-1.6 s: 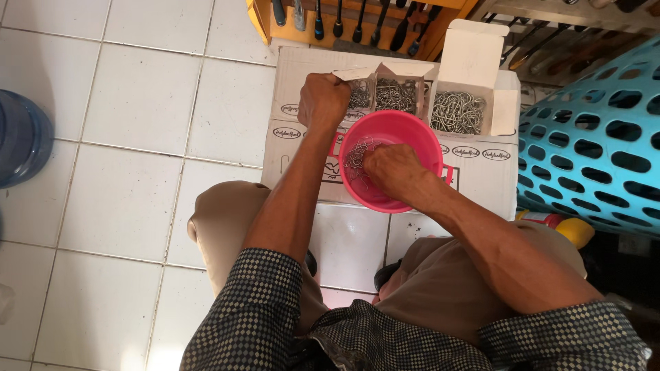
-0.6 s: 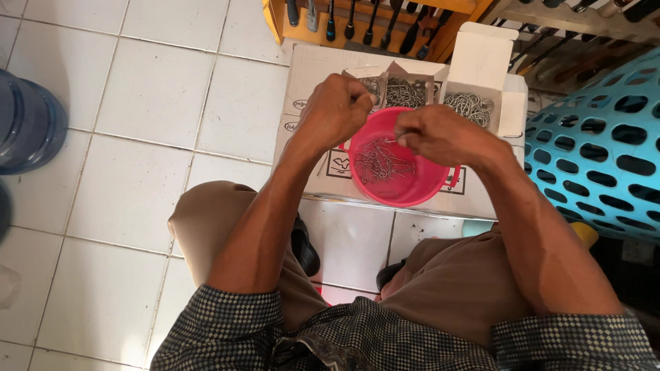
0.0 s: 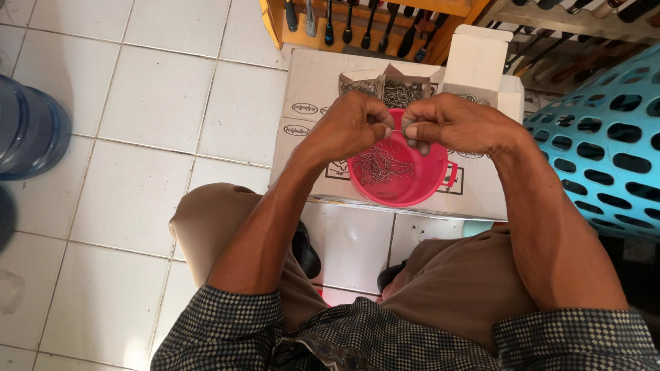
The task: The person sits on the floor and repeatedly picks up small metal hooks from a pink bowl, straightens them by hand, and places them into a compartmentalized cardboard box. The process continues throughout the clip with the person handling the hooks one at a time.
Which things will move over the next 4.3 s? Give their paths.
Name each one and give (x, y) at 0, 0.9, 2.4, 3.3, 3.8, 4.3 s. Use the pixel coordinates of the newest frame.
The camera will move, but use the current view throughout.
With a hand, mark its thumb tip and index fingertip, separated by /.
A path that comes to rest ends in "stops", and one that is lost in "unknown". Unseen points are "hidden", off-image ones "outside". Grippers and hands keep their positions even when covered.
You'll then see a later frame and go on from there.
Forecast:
small metal hook: hidden hidden hidden (395, 141) (389, 123) (342, 96)
left hand: (386, 132)/(393, 132) (390, 121)/(390, 125) (341, 84)/(348, 88) (372, 119)/(374, 127) (386, 124)/(386, 129) (341, 93)/(342, 95)
right hand: (410, 132)/(406, 142) (407, 136)/(381, 139) (376, 168)/(380, 168) (404, 148)/(397, 153) (400, 141)/(391, 135) (375, 162)/(370, 164)

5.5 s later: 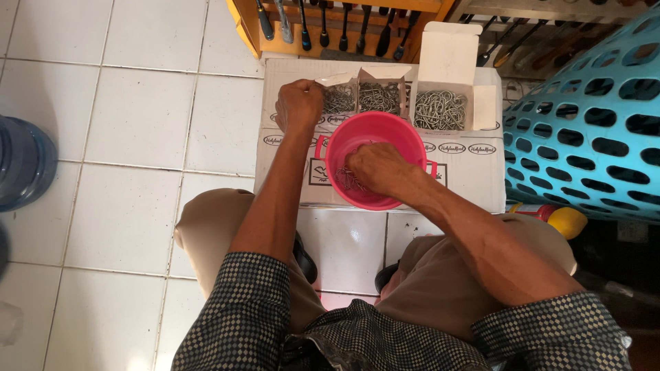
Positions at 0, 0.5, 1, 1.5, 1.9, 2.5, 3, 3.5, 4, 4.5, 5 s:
small metal hook: hidden (368, 146) (366, 139) (363, 139) (367, 142) (370, 132) (320, 105) hidden hidden hidden hidden
left hand: (315, 90)/(323, 91) (317, 113)/(320, 120) (362, 145)/(361, 150) (362, 148)/(358, 158) (354, 146)/(357, 159) (367, 145)/(372, 145) (317, 109)/(322, 107) (332, 90)/(341, 89) (332, 88)/(338, 88) (329, 114)/(323, 116) (337, 116)/(339, 125)
right hand: (361, 168)/(364, 174) (378, 152)/(374, 158) (381, 143)/(375, 149) (376, 141)/(369, 146) (393, 132)/(383, 143) (385, 132)/(376, 140) (389, 117)/(389, 126) (394, 123)/(397, 135) (389, 130)/(394, 138) (367, 165)/(365, 161) (355, 169)/(358, 170)

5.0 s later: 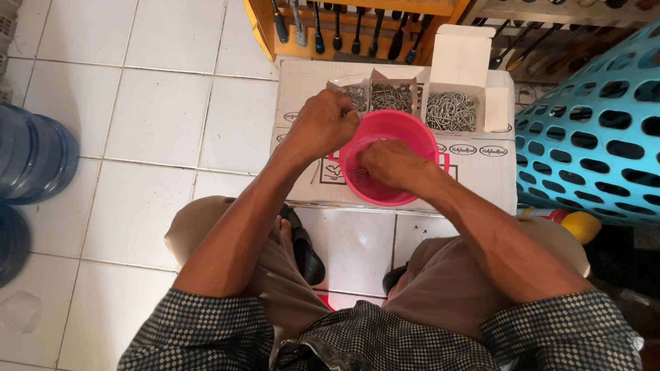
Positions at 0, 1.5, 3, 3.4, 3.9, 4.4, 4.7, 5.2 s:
small metal hook: hidden (377, 137) (385, 135) (336, 106) hidden hidden hidden hidden
left hand: (353, 116)/(353, 126) (369, 141)/(369, 147) (381, 141)/(386, 136) (330, 113)/(335, 112) (338, 96)/(346, 95) (347, 95)/(348, 93) (345, 95)/(338, 102) (338, 93)/(353, 76)
right hand: (368, 170)/(370, 171) (391, 155)/(378, 160) (394, 144)/(387, 140) (401, 130)/(396, 130) (406, 126)/(401, 132) (407, 126)/(401, 134) (409, 123)/(402, 129) (379, 160)/(381, 157)

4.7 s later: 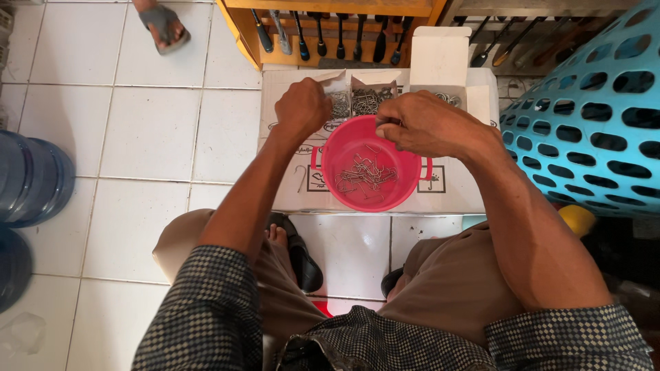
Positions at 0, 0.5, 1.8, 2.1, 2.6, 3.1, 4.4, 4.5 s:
pink plastic bowl: (371, 163) (371, 163) (371, 163) (371, 163) (371, 163) (371, 163) (353, 189) (355, 185)
small metal hook: hidden (315, 106) (332, 114) (342, 114) (341, 131) (336, 124) hidden hidden
long metal hook: hidden hidden (366, 160) (364, 161) (363, 125) (378, 104) hidden hidden
left hand: (327, 102)/(320, 109) (314, 103)/(328, 84) (331, 112)/(344, 103) (339, 113)/(350, 109) (360, 138)/(364, 140) (340, 94)/(356, 110) (315, 159)/(315, 153) (316, 161)/(316, 153)
right hand: (385, 128)/(380, 134) (365, 164)/(367, 161) (373, 160)/(367, 160) (372, 153)/(361, 156) (366, 125)/(360, 120) (386, 100)/(387, 99) (400, 101)/(395, 103) (397, 100)/(392, 102)

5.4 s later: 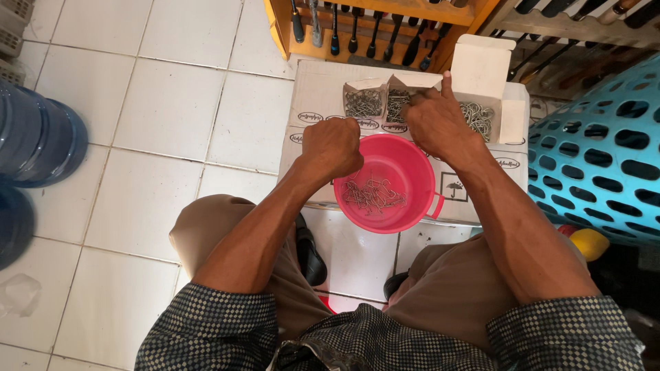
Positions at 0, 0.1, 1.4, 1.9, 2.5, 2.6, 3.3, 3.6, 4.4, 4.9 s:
pink plastic bowl: (384, 183) (384, 183) (399, 157) stops
small metal hook: hidden hidden hidden (398, 156) (403, 147) (404, 147) (398, 140) (395, 141) (355, 92) hidden
left hand: (347, 155)/(346, 146) (349, 155)/(346, 146) (358, 138)/(353, 134) (363, 134)/(355, 133) (400, 139)/(400, 145) (398, 140)/(398, 147) (385, 140)/(388, 142) (394, 145)/(399, 143) (347, 97)/(356, 96) (360, 99)/(358, 100)
right hand: (415, 115)/(405, 116) (416, 115)/(408, 111) (382, 175)/(384, 179) (402, 158)/(395, 166) (413, 150)/(403, 157) (414, 148)/(403, 157) (414, 147)/(408, 152) (415, 138)/(408, 149) (415, 126)/(415, 133) (397, 142)/(398, 155)

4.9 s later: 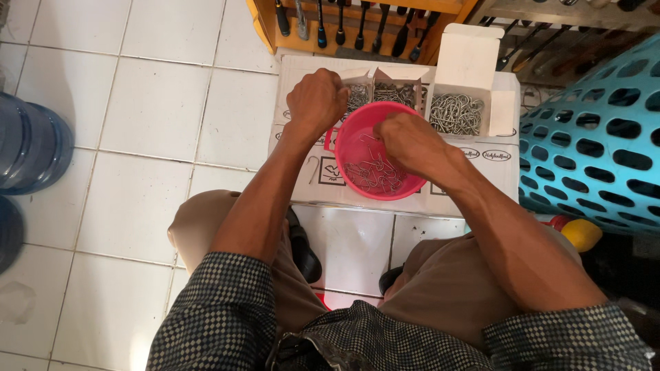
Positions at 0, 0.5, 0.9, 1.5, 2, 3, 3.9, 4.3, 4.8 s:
small metal hook: hidden hidden hidden (374, 121) (379, 108) (367, 111) (342, 90) hidden hidden
left hand: (343, 93)/(342, 93) (350, 81)/(356, 96) (354, 83)/(362, 100) (360, 114)/(367, 116) (369, 111)/(372, 116) (364, 109)/(367, 121) (336, 93)/(341, 92) (335, 93)/(340, 93) (346, 85)/(337, 112)
right hand: (383, 136)/(385, 149) (369, 144)/(375, 150) (368, 153)/(368, 157) (380, 113)/(376, 110) (384, 99)/(380, 95) (382, 102)/(383, 95) (392, 110)/(386, 113) (384, 142)/(379, 146) (364, 148)/(362, 150)

